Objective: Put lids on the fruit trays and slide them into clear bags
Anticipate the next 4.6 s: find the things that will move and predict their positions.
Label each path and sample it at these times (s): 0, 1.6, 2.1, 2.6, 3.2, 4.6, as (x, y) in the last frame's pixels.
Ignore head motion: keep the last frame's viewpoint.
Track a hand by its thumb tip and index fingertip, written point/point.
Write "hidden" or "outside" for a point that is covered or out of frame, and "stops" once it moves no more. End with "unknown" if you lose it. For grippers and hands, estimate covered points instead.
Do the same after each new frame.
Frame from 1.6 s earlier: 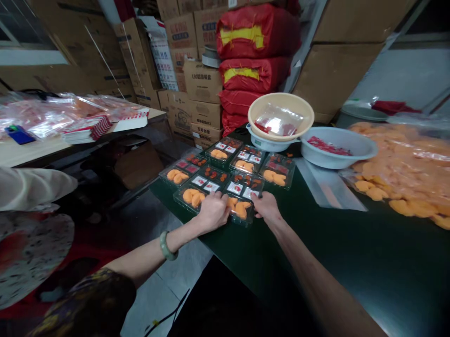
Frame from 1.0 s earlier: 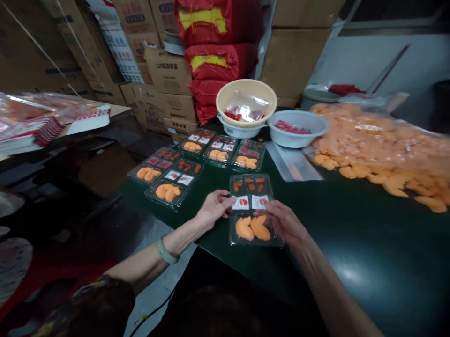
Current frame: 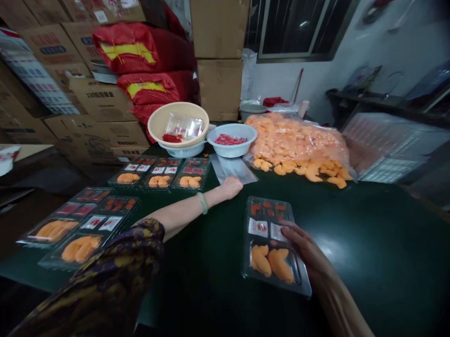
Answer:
clear tray of orange pieces with white packets: (273, 242) hidden hidden outside outside outside
clear plastic bag: hidden hidden hidden (246, 223) (274, 238) (265, 241)

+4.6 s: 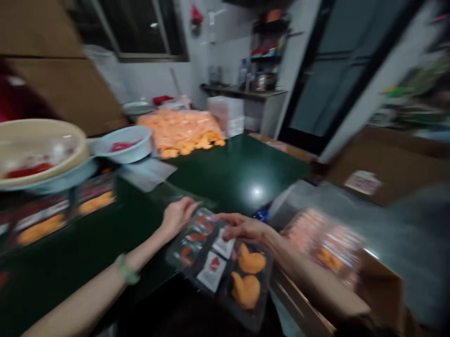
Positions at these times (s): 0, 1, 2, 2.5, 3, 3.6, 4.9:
clear tray of orange pieces with white packets: (221, 264) (231, 249) (220, 258) (221, 264) (205, 255) (203, 192) (246, 166)
clear plastic bag: (177, 198) (183, 189) (200, 193) (201, 205) (204, 244) (204, 192) (247, 166)
left hand: (197, 205)/(197, 209) (197, 213)/(200, 216) (178, 219)/(175, 223) (172, 237)/(177, 243) (163, 267)/(170, 273) (176, 223)/(180, 227) (206, 209)/(206, 208)
right hand: (223, 239)/(207, 221) (217, 228)/(222, 197) (214, 236)/(213, 216) (216, 237)/(219, 221) (221, 273)/(213, 242) (195, 213)/(199, 212) (244, 177)/(241, 177)

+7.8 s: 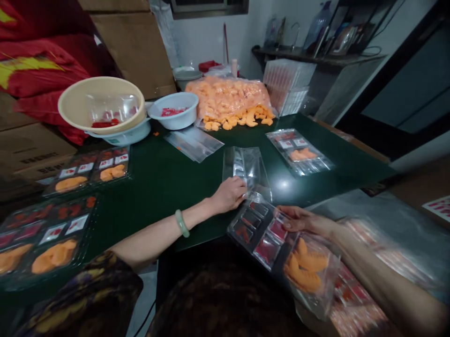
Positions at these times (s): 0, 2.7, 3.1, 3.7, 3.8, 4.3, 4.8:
clear tray of orange pieces with red packets: (281, 248) hidden hidden (214, 170) (213, 173) stops
clear plastic bag: (246, 173) hidden hidden (213, 172) (213, 175) stops

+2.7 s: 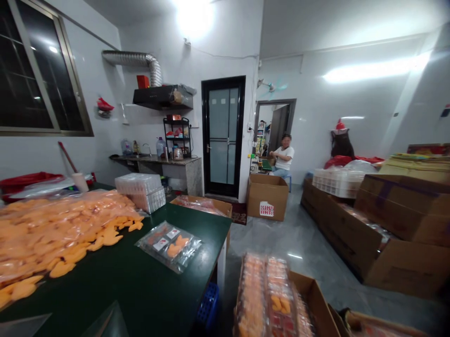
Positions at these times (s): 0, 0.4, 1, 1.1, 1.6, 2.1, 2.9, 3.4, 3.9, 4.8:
clear tray of orange pieces with red packets: hidden hidden outside outside outside outside (172, 236) hidden hidden hidden
clear plastic bag: hidden hidden outside outside outside outside (174, 238) hidden hidden hidden

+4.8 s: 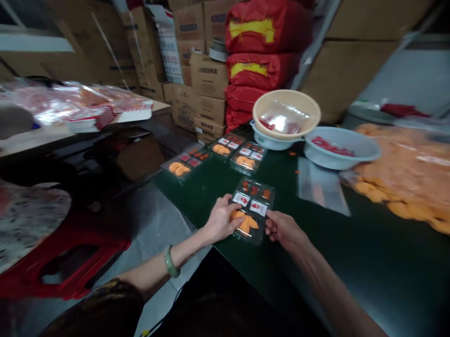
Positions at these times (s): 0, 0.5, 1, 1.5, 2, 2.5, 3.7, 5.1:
clear tray of orange pieces with white packets: (248, 210) (339, 273) (429, 330) (419, 324) outside outside outside outside
clear plastic bag: hidden hidden (330, 185) (322, 189) (319, 186) (331, 190) (369, 265) (410, 319)
left hand: (242, 219)/(242, 208) (299, 271)/(303, 261) (318, 201)/(317, 205) (333, 191)/(315, 196) (331, 197)/(321, 195) (351, 196)/(345, 197) (386, 324)/outside (355, 297)/(357, 296)
right hand: (264, 212)/(267, 216) (345, 260)/(346, 260) (447, 321)/(431, 311) (446, 318)/(423, 304) outside/(429, 310) outside/(446, 325) outside outside

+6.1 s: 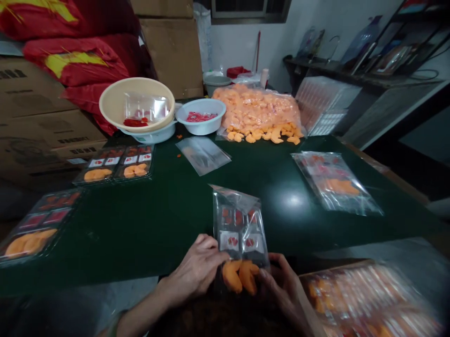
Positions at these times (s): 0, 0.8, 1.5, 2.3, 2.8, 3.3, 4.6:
clear tray of orange pieces with white packets: (240, 248) (248, 212) (252, 210) (249, 204) (253, 203) (284, 206) hidden
clear plastic bag: (239, 232) (247, 206) (252, 205) (249, 203) (253, 206) (283, 215) hidden
left hand: (217, 262)/(230, 261) (239, 232)/(253, 225) (247, 225)/(245, 225) (246, 248)/(246, 251) (255, 217)/(249, 224) (283, 233)/(278, 223) (324, 204)/(313, 187)
right hand: (260, 270)/(262, 261) (257, 239)/(255, 225) (249, 239)/(260, 230) (248, 227)/(248, 233) (252, 228)/(257, 239) (307, 231)/(291, 236) unknown

